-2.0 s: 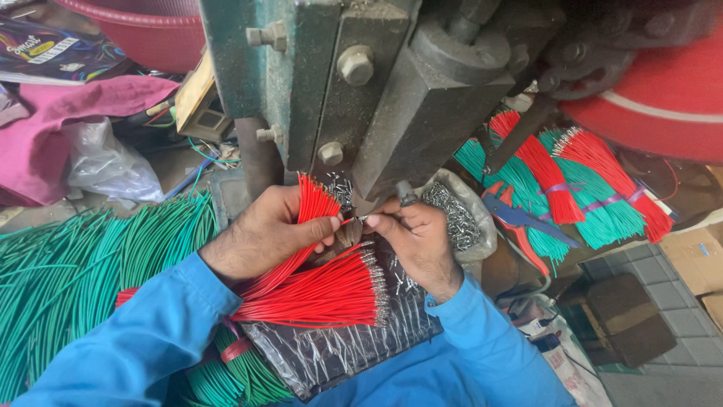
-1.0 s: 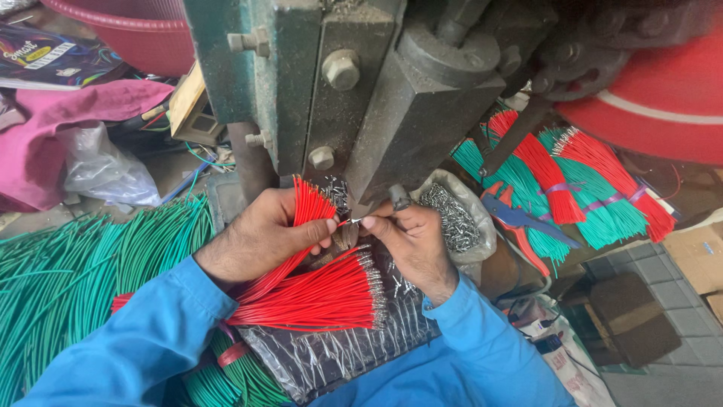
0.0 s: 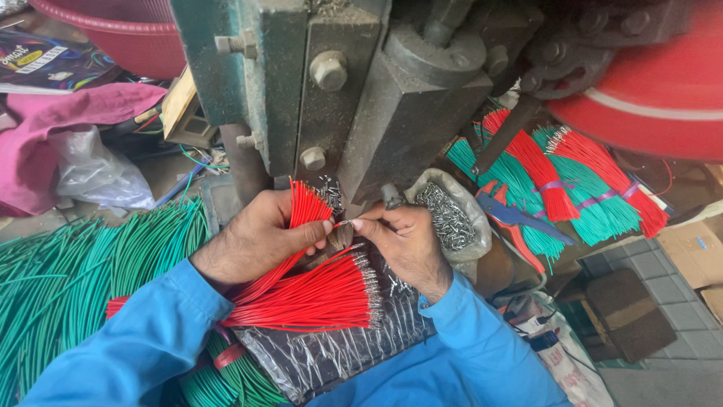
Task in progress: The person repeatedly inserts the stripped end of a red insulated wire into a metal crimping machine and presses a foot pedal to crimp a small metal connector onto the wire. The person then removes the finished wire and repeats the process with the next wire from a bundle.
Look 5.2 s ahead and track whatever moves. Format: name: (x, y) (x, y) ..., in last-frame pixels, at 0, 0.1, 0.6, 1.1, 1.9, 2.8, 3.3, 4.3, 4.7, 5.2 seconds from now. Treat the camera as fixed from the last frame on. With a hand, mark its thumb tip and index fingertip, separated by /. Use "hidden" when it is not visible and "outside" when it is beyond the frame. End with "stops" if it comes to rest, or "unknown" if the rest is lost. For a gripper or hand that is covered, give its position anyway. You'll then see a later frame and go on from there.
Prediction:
right hand: (358, 225)/(354, 222) (357, 224)/(352, 221) (426, 249)/(419, 240) (407, 262)/(409, 256) (364, 224)/(358, 219) (395, 246)/(392, 240) (399, 227)/(391, 217) (368, 234)/(361, 226) (401, 255)/(397, 247) (374, 226)/(369, 217)

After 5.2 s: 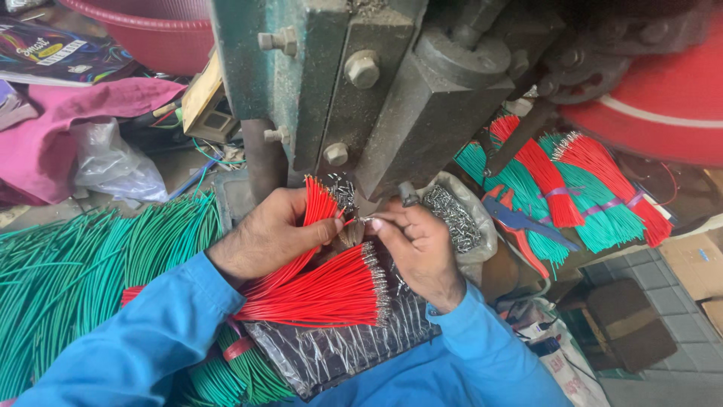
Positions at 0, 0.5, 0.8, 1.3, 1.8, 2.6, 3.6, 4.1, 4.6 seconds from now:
right hand: (381, 225)/(376, 217) (369, 224)/(366, 220) (368, 222)/(362, 219) (411, 258)/(411, 246) (420, 239)/(429, 225) (379, 220)/(378, 219) (402, 253)/(400, 242) (388, 218)/(383, 207) (368, 218)/(365, 216)

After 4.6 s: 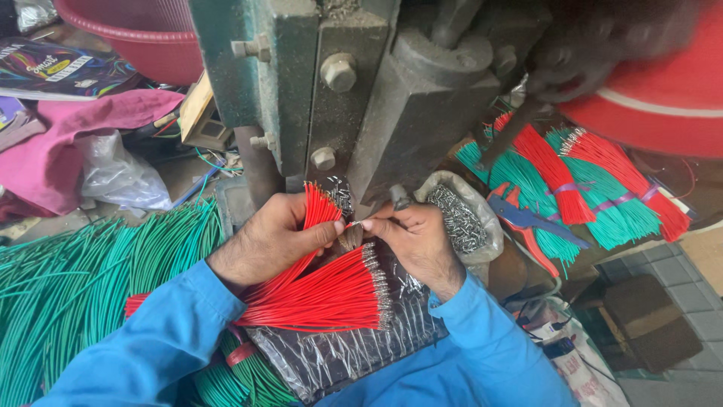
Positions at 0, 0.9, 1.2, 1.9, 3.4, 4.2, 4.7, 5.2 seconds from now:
right hand: (370, 225)/(367, 223) (398, 233)/(393, 225) (375, 222)/(369, 217) (378, 240)/(371, 233) (368, 226)/(364, 222) (368, 219)/(365, 213) (366, 226)/(364, 221) (408, 260)/(401, 251)

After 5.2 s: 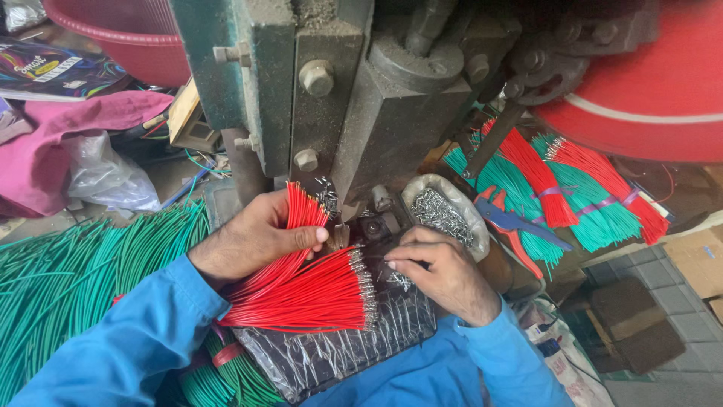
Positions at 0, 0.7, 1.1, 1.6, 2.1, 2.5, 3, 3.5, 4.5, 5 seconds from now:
right hand: (395, 261)/(389, 252) (358, 226)/(354, 222) (357, 227)/(354, 225) (398, 279)/(391, 268) (397, 238)/(391, 229) (361, 225)/(357, 219) (358, 227)/(358, 230) (393, 260)/(386, 253) (358, 225)/(355, 224) (404, 265)/(395, 254)

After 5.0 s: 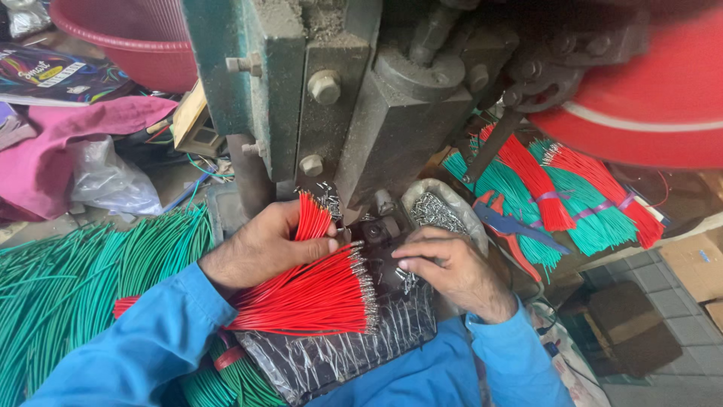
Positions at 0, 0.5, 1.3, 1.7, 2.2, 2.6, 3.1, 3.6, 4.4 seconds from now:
left hand: (333, 246)/(333, 237) (330, 238)/(329, 242) (330, 234)/(331, 238) (330, 242)/(326, 237) (328, 238)/(330, 240) (326, 235)/(330, 239) (324, 234)/(324, 236) (325, 243)/(331, 238) (327, 236)/(324, 242)
right hand: (404, 268)/(395, 258) (406, 237)/(402, 235) (356, 231)/(352, 228) (366, 242)/(360, 233) (388, 251)/(389, 246) (364, 227)/(361, 221) (359, 235)/(354, 232) (404, 259)/(398, 253) (358, 231)/(355, 228)

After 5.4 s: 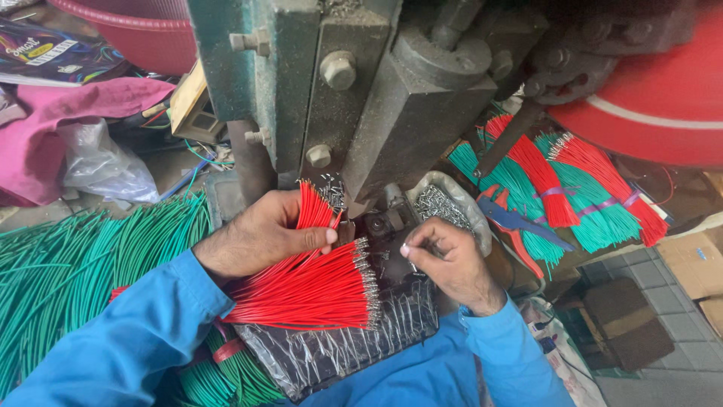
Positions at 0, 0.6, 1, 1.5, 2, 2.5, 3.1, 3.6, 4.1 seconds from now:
right hand: (406, 252)/(410, 246) (361, 221)/(358, 219) (359, 222)/(359, 225) (396, 254)/(386, 246) (400, 230)/(394, 222) (361, 225)/(356, 221) (384, 242)/(375, 234) (388, 225)/(381, 220) (361, 222)/(356, 218)

